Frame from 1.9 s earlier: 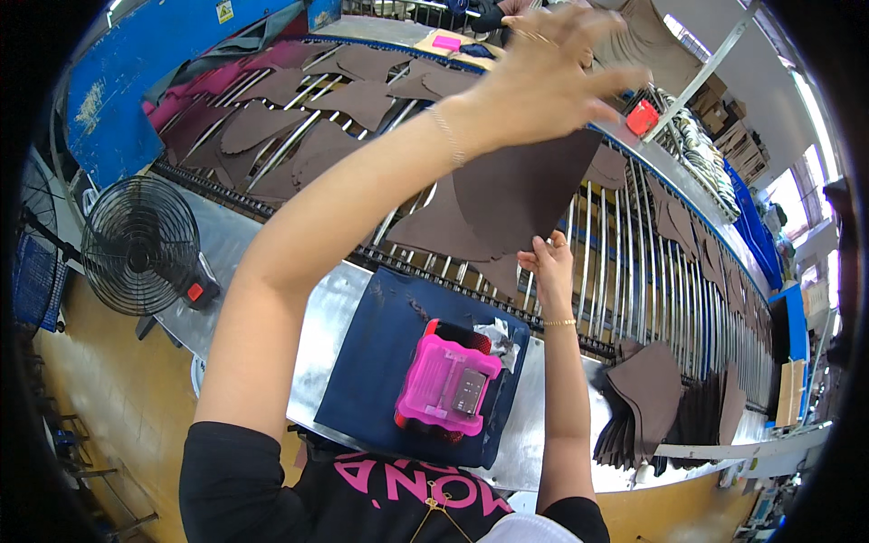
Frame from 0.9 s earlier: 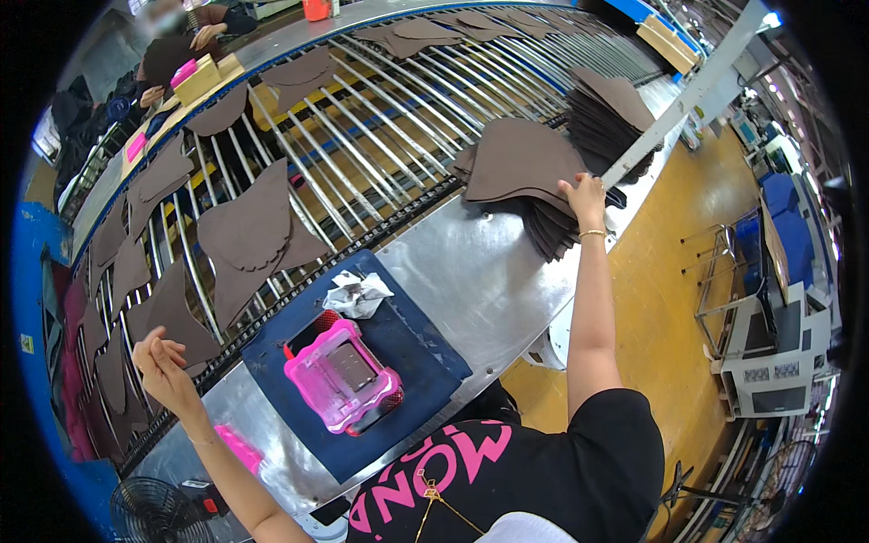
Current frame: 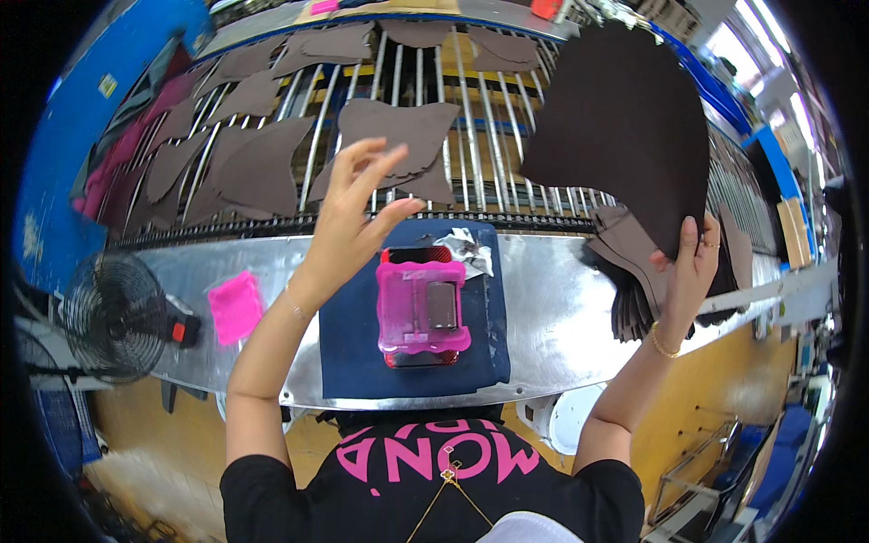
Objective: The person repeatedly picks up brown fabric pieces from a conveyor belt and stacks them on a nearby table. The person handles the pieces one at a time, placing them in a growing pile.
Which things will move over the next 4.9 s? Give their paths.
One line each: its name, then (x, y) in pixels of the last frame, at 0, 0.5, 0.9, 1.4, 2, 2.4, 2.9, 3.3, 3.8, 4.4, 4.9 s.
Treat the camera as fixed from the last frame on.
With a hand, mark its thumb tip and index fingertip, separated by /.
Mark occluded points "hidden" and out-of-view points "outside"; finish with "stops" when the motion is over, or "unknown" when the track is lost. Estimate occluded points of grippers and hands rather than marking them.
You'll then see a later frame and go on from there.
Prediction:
brown fabric piece: (625, 129) (329, 212) (432, 266) (652, 286) (433, 127) (405, 145) (369, 147) stops
brown fabric piece: (635, 251) (635, 251) (635, 251) (635, 251) (642, 244) (650, 253) (645, 178) (447, 160) (436, 242) (593, 196) (338, 40)
left hand: (411, 198)/(400, 156) (212, 236)/(216, 218) (314, 280)/(312, 278) (516, 280)/(521, 255) (385, 136)/(381, 124) (358, 151)/(335, 145) (422, 183)/(410, 154) (257, 201)/(268, 190) (293, 287)/(294, 288) (464, 283)/(456, 262) (237, 256)/(240, 244)
right hand: (692, 219)/(686, 210) (448, 282)/(455, 270) (520, 296)/(519, 292) (693, 309)/(695, 299) (660, 269)/(676, 278) (656, 279)/(673, 294) (679, 243)/(682, 224) (491, 270)/(502, 249) (503, 297)/(505, 285) (694, 280)/(695, 274) (404, 60)/(406, 59)

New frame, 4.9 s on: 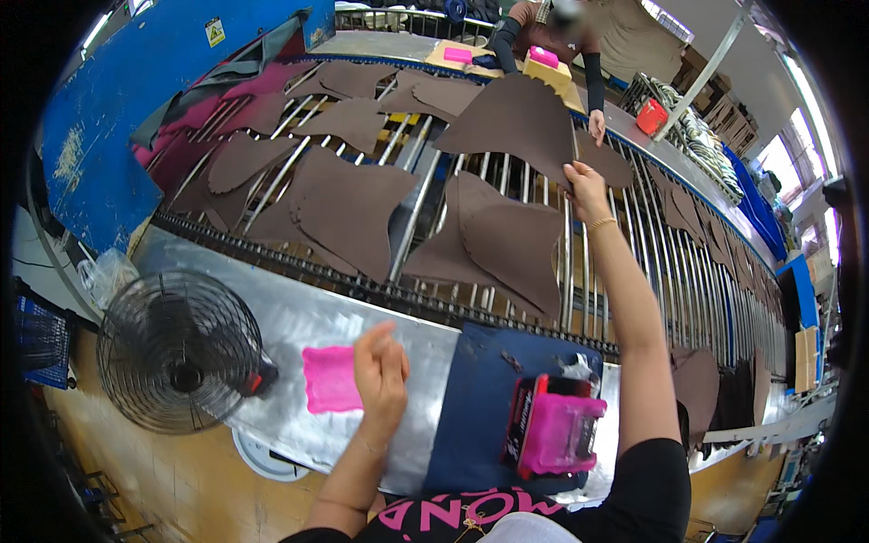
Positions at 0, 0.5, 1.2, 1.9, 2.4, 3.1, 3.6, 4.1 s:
brown fabric piece: (513, 122) (467, 145) (526, 176) stops
brown fabric piece: (695, 387) (695, 387) (705, 392) (707, 379) (702, 345) (595, 412) (709, 370) (603, 278)
left hand: (388, 346)/(392, 331) (395, 349)/(421, 345) (396, 338)/(392, 304) (464, 343)/(466, 321) (562, 341)/(552, 312) (510, 404)/(506, 399) (619, 398)/(618, 390) (499, 362)/(499, 346)
right hand: (556, 164)/(554, 162) (522, 168)/(528, 164) (685, 345)/(691, 345) (712, 401)/(719, 391) (682, 389)/(694, 359) (621, 425)/(626, 415) (714, 401)/(712, 393) (628, 300)/(631, 294)

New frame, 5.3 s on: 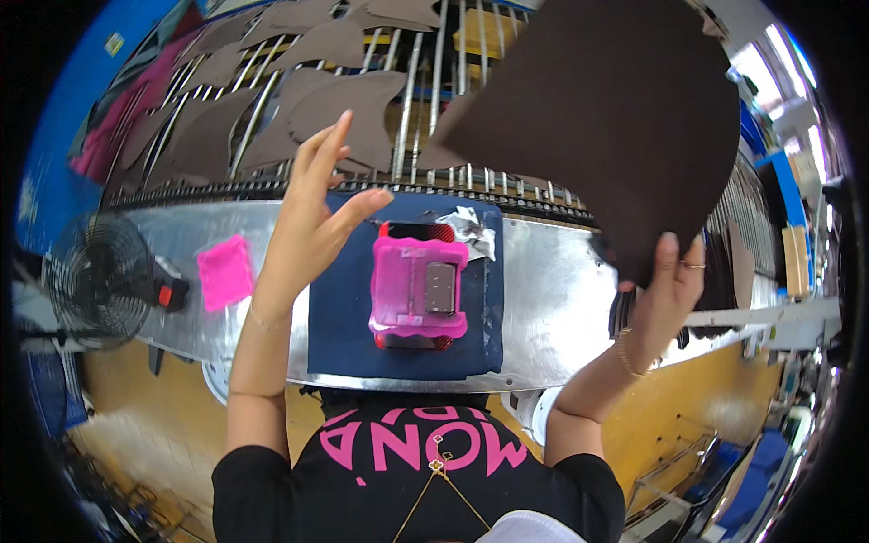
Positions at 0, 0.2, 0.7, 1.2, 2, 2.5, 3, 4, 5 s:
brown fabric piece: (611, 122) (483, 109) (478, 161) (621, 269) (467, 97) (432, 117) stops
brown fabric piece: hidden (660, 256) (660, 256) (660, 256) (660, 256) (660, 256) (658, 246) (390, 166) (657, 288)
left hand: (368, 186)/(354, 130) (277, 173)/(287, 160) (254, 237)/(260, 230) (447, 277)/(444, 268) (303, 117)/(262, 63) (292, 145)/(255, 98) (331, 161)/(296, 105) (195, 209)/(201, 186) (528, 238)/(523, 236)
right hand: (673, 237)/(668, 224) (541, 223)/(547, 199) (495, 270)/(500, 261) (618, 320)/(621, 313) (499, 129)/(507, 121) (603, 187)/(617, 183) (681, 281)/(689, 282) (449, 265)/(461, 250) (652, 334)/(655, 332)

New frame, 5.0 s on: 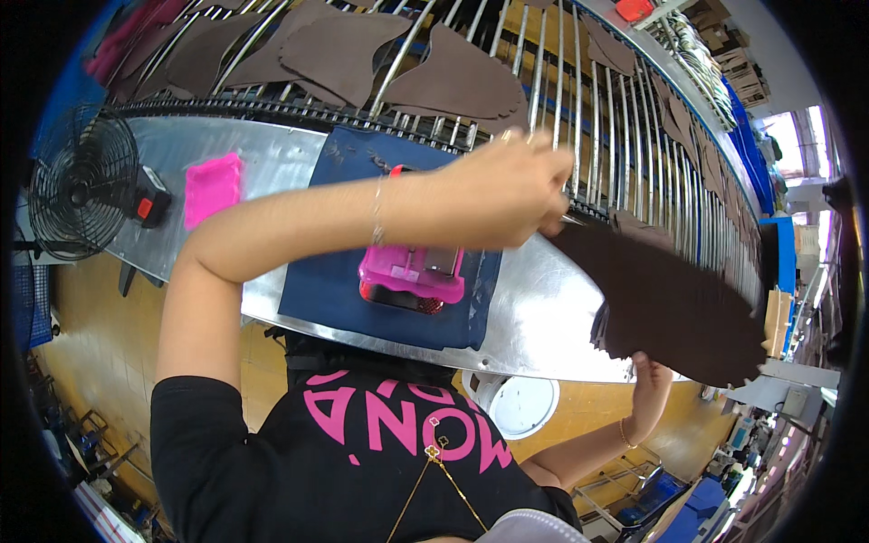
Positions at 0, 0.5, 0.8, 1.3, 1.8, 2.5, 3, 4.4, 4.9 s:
brown fabric piece: (665, 301) (604, 100) (529, 62) (481, 67) (481, 67) (481, 67) (481, 67) (481, 67) hidden
brown fabric piece: (651, 269) (651, 269) (651, 269) (651, 269) (646, 264) (681, 144) (483, 74) (596, 97) (471, 87)
left hand: (547, 220)/(542, 217) (686, 19)/(681, 8) outside outside (438, 78)/(474, 21) (467, 128)/(482, 49) (216, 99)/(226, 86) (543, 48)/(533, 41) (431, 58)/(414, 51)
right hand: (635, 350)/(637, 348) (635, 185)/(631, 187) (535, 101)/(536, 97) (521, 101)/(532, 115) (649, 299)/(656, 316) (708, 253)/(722, 241) (477, 218)/(491, 204) (680, 292)/(688, 294) (643, 310)/(654, 324)

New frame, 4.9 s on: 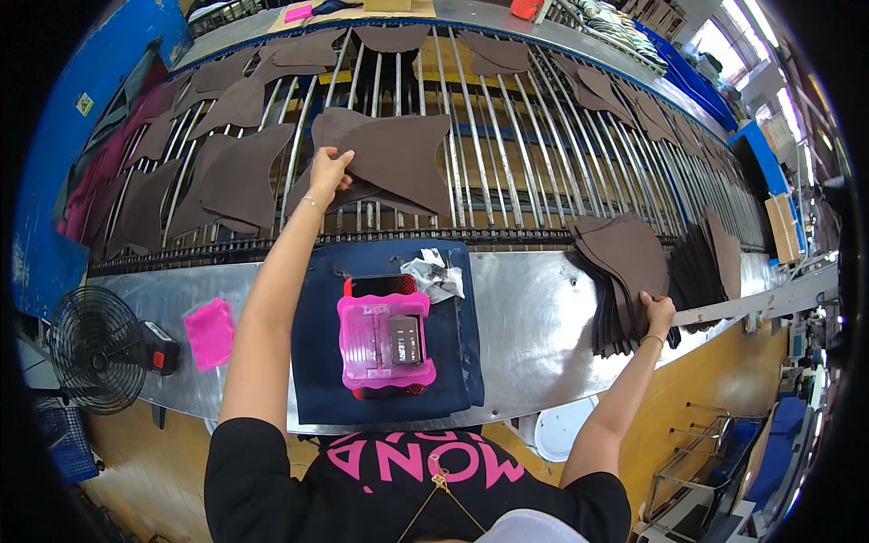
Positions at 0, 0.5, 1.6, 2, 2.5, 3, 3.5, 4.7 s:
brown fabric piece: (396, 160) (354, 170) stops
brown fabric piece: (627, 258) (631, 253) (388, 220) (539, 327) (541, 160) (481, 178) stops
brown fabric piece: hidden hidden (626, 261) (626, 261) (626, 261) (626, 261) (635, 257) (603, 169)
left hand: (349, 151)/(334, 148) (333, 166)/(319, 145) (235, 320)/(233, 325) (382, 333)/(386, 323) (374, 290)/(374, 242) (294, 291)/(292, 249) (333, 297)/(330, 250) (391, 271)/(375, 195)
right hand: (642, 291)/(658, 299) (656, 282)/(670, 273) (452, 317)/(451, 310) (568, 333)/(570, 327) (587, 198)/(591, 187) (603, 203)/(613, 202) (653, 293)/(671, 293) (713, 237)/(716, 233)

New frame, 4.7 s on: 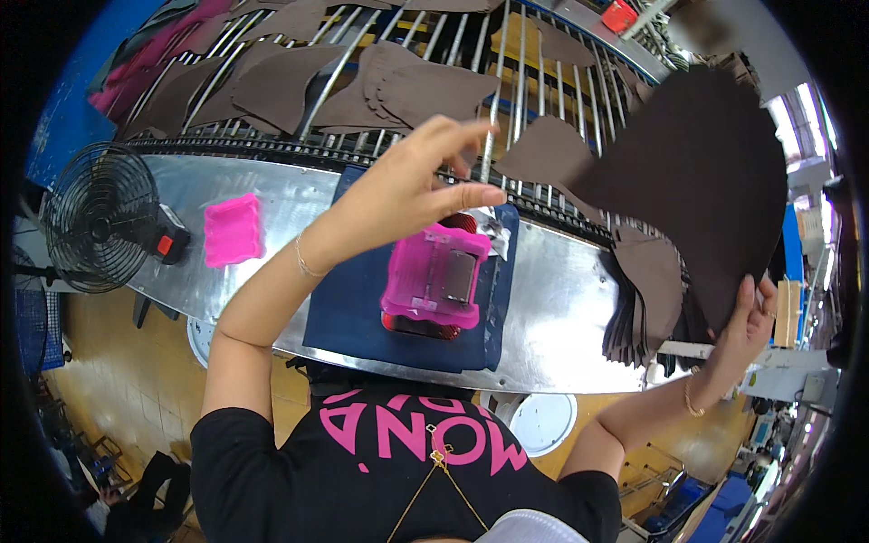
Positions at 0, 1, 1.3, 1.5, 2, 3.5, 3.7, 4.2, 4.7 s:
brown fabric piece: (699, 176) (497, 257) (584, 331) (635, 316) (562, 127) (505, 145) stops
brown fabric piece: (652, 278) (652, 278) (652, 278) (652, 278) (652, 278) (640, 117) (518, 102) (482, 207) (622, 322)
left hand: (484, 201)/(491, 126) (350, 232)/(352, 229) (464, 277)/(462, 270) (526, 255)/(519, 251) (463, 68)/(462, 18) (446, 137)/(444, 91) (302, 110)/(314, 110) (296, 216)/(297, 216) (478, 281)/(473, 273)
right hand: (745, 277)/(746, 276) (543, 299)/(544, 289) (598, 354)/(602, 346) (641, 358)/(647, 350) (583, 169)/(592, 165) (687, 246)/(696, 239) (543, 229)/(557, 224) (517, 281)/(520, 272) (643, 362)/(644, 353)

